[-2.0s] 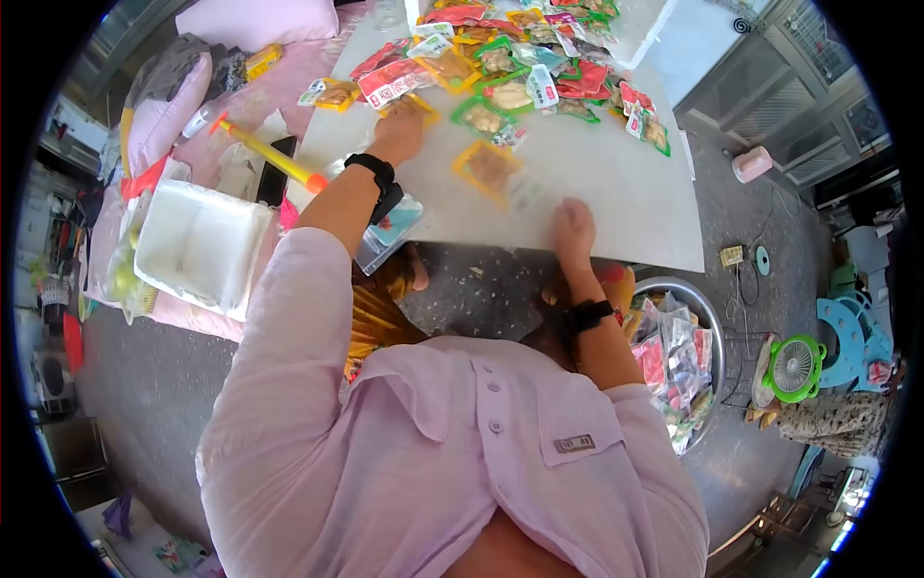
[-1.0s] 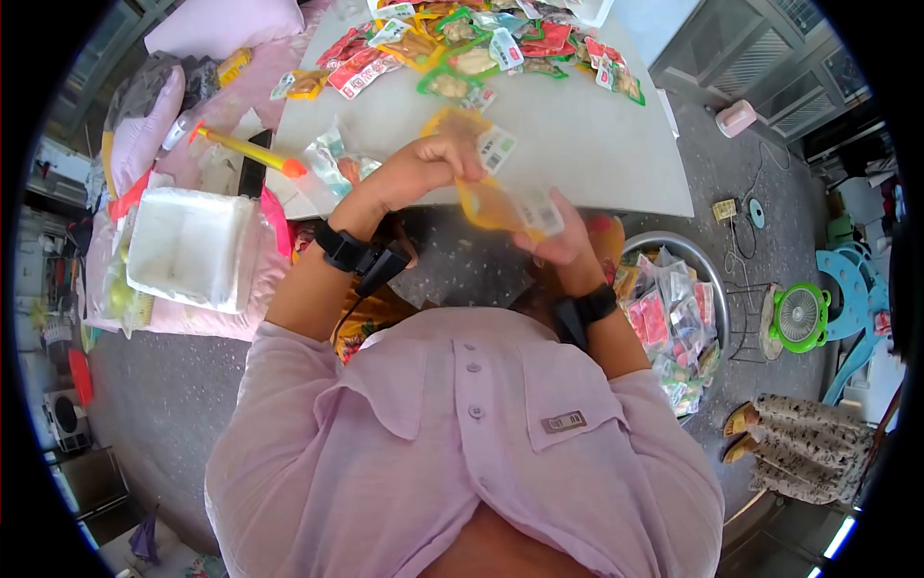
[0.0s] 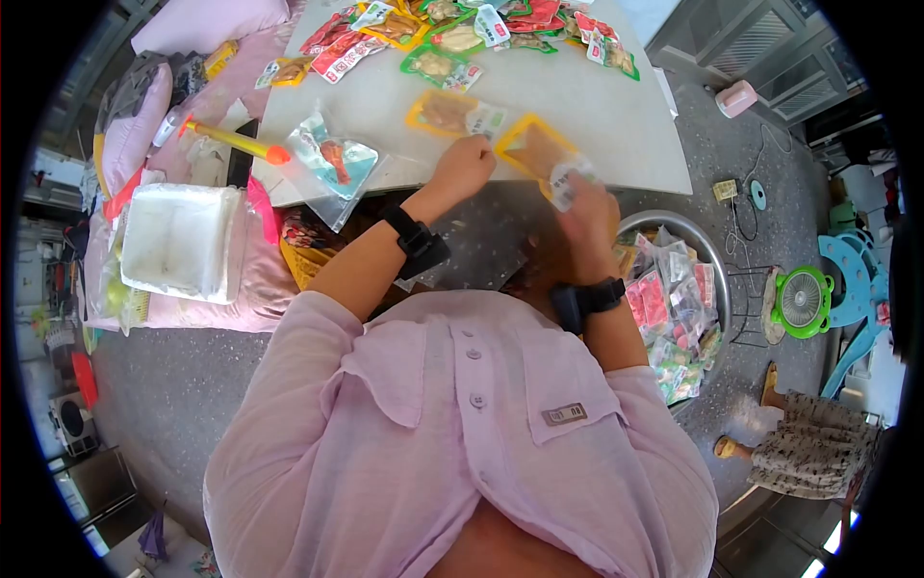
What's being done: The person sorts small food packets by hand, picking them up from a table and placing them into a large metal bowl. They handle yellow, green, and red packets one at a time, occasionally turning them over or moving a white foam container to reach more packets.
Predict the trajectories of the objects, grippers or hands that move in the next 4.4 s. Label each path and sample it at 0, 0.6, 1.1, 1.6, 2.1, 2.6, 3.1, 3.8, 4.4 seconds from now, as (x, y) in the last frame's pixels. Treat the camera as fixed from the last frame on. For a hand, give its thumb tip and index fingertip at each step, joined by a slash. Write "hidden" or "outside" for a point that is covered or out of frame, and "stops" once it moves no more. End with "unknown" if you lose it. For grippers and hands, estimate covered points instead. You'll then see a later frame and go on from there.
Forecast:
yellow snack packet: (546, 159) (491, 144) (458, 141) (445, 140) stops
left hand: (489, 154)/(484, 156) (499, 155)/(496, 155) (499, 161)/(493, 164) (496, 164)/(493, 161) (394, 298)/(423, 238) (275, 570)/outside (286, 551)/(308, 574) (284, 551)/(308, 570) (196, 532)/(208, 551)
right hand: (576, 170)/(575, 158) (521, 149)/(515, 139) (506, 155)/(505, 155) (498, 156)/(496, 156) (519, 160)/(511, 164) stops

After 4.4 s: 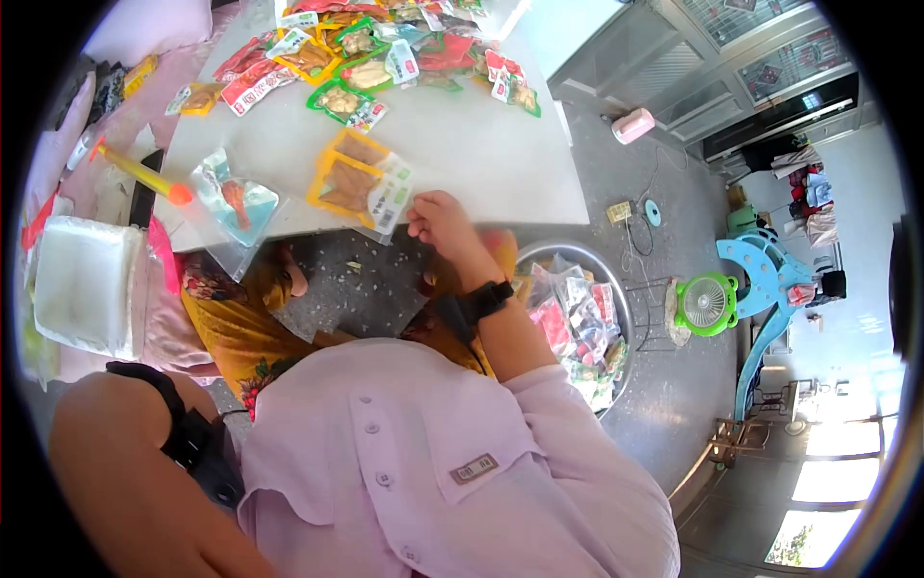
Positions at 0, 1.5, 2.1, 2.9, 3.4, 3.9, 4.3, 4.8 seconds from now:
yellow snack packet: (305, 55) (308, 54) (327, 42) (400, 251) (430, 230) (461, 227) (450, 226) (388, 196)
right hand: (419, 202)/(415, 202) (447, 170)/(449, 163) (448, 171)/(449, 163) (440, 254)/(407, 247) (473, 245)/(452, 223) (487, 234)/(474, 222) (482, 231)/(470, 220) (421, 206)/(411, 200)

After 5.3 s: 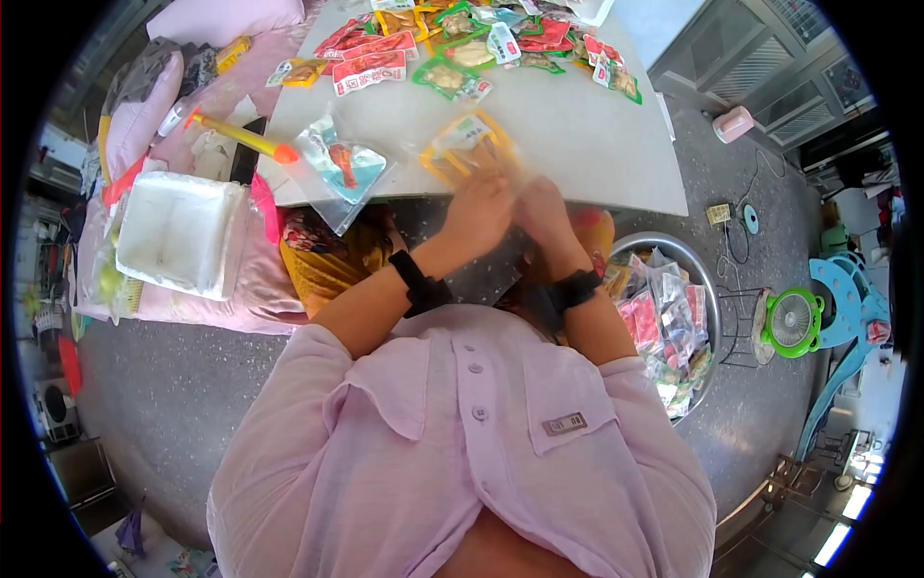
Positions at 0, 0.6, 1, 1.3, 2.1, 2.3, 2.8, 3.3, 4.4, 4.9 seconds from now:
clear plastic bag: (471, 155) (478, 161) (516, 149) (510, 218) (715, 309) (672, 296) hidden hidden hidden hidden
clear plastic bag: hidden hidden hidden hidden hidden hidden hidden hidden (204, 170) (413, 134)
left hand: (506, 210)/(511, 190) (482, 211)/(490, 201) (470, 123)/(476, 112) (488, 176)/(491, 173) (418, 232)/(422, 224) (408, 234)/(414, 225) (269, 195)/(269, 183) (205, 250)/(204, 249) (204, 190)/(195, 201) (411, 153)/(394, 158)
right hand: (510, 195)/(511, 192) (544, 202)/(541, 186) (573, 149)/(575, 149) (559, 209)/(559, 176) (730, 312)/(732, 316) (683, 316)/(682, 318) (601, 223)/(606, 214) (597, 224)/(602, 214) (596, 190)/(598, 181) (422, 133)/(422, 133)

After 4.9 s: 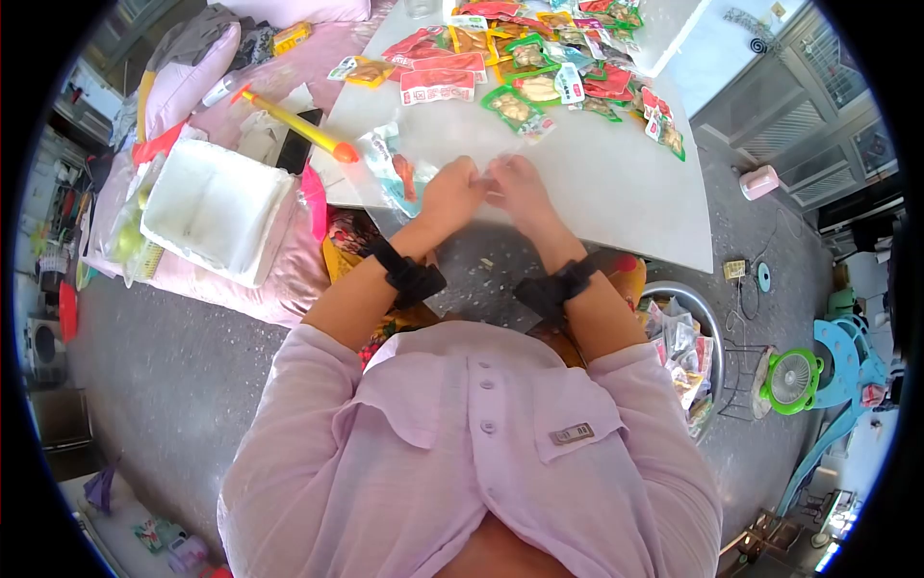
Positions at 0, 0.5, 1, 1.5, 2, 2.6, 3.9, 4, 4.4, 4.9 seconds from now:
clear plastic bag: (487, 162) (496, 158) (476, 160) (479, 160) (473, 162) (486, 153) (510, 161) (510, 158) (513, 158) (516, 150)
green snack packet: (517, 111) (517, 111) (512, 109) (516, 121) (507, 118) (572, 159) (533, 172) (527, 167) (525, 155) (513, 146)
left hand: (481, 180)/(465, 181) (492, 184)/(487, 183) (492, 193)/(490, 192) (496, 194)/(493, 196) (494, 196)/(493, 195) (505, 188)/(503, 185) (539, 204)/(554, 188) (535, 201)/(547, 185) (538, 200)/(555, 181) (526, 199)/(537, 179)
right hand: (497, 163)/(494, 162) (529, 178)/(523, 168) (525, 138)/(530, 121) (545, 142)/(545, 140) (515, 137)/(521, 115) (590, 170)/(583, 166) (560, 188)/(558, 186) (554, 195)/(553, 192) (545, 190)/(543, 190) (554, 181)/(549, 184)

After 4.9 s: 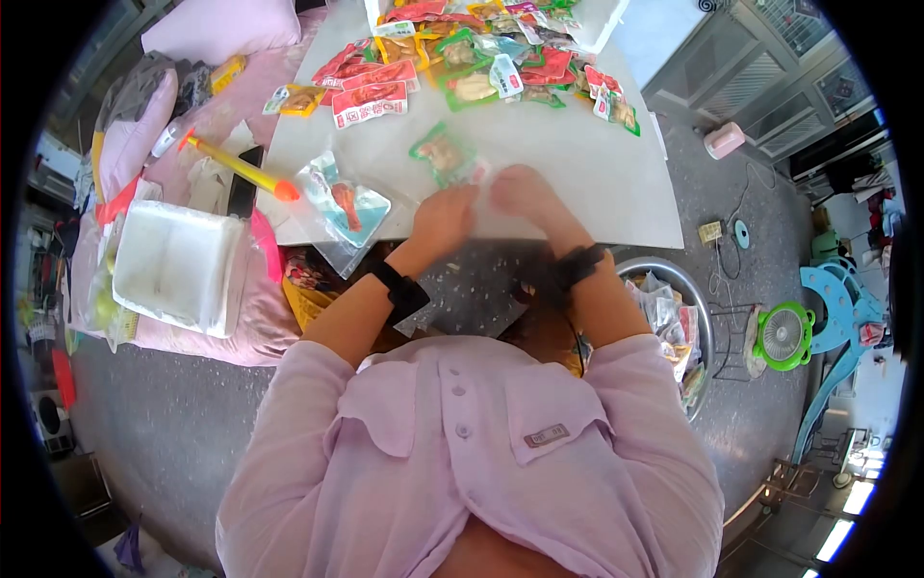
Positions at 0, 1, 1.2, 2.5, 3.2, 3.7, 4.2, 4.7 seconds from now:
clear plastic bag: (450, 160) (445, 163) (446, 168) (448, 182) (436, 169) (435, 166) (432, 169) (437, 179)
green snack packet: (541, 97) (564, 143) (573, 167) (462, 189) (433, 178) stops
green snack packet: (461, 52) (461, 52) (461, 52) (461, 52) (461, 52) (459, 51) (448, 38) (498, 170)
left hand: (469, 209)/(477, 187) (467, 213)/(465, 209) (470, 213)/(467, 213) (480, 233)/(483, 222) (474, 229)/(475, 206) (473, 226)/(472, 205) (473, 228)/(471, 207) (482, 225)/(473, 195)
right hand: (498, 184)/(493, 187) (573, 151)/(576, 139) (590, 185)/(589, 171) (499, 212)/(490, 202) (521, 170)/(521, 173) (480, 55)/(487, 52) (467, 43)/(473, 44) (523, 171)/(522, 173)

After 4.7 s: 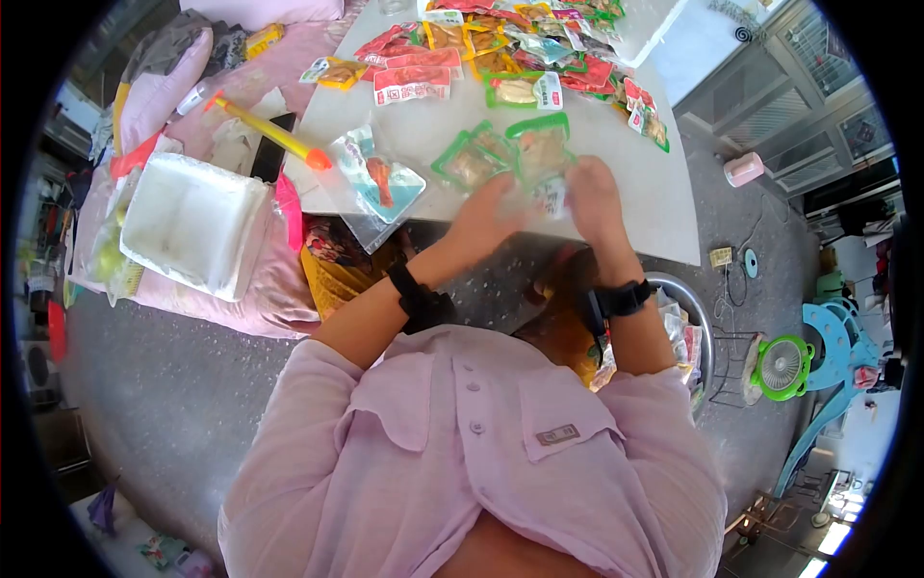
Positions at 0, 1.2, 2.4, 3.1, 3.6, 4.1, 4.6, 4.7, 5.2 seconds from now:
clear plastic bag: (479, 165) (492, 173) (497, 179) (503, 189) (546, 236) (619, 314) (700, 369) (698, 387) hidden
green snack packet: (543, 163) (580, 229) (511, 180) hidden hidden hidden hidden hidden hidden
left hand: (520, 216)/(513, 185) (516, 215)/(511, 208) (527, 229)/(532, 220) (508, 222)/(524, 208) (545, 179)/(548, 175) (559, 246)/(561, 243) (468, 287)/(468, 289) (466, 287)/(466, 290) (441, 280)/(442, 274)
right hand: (567, 168)/(566, 170) (595, 236)/(592, 223) (529, 198)/(518, 189) (557, 216)/(564, 191) (592, 225)/(598, 213) (654, 308)/(651, 299) (718, 378)/(717, 379) (721, 391)/(721, 393) (674, 326)/(674, 322)

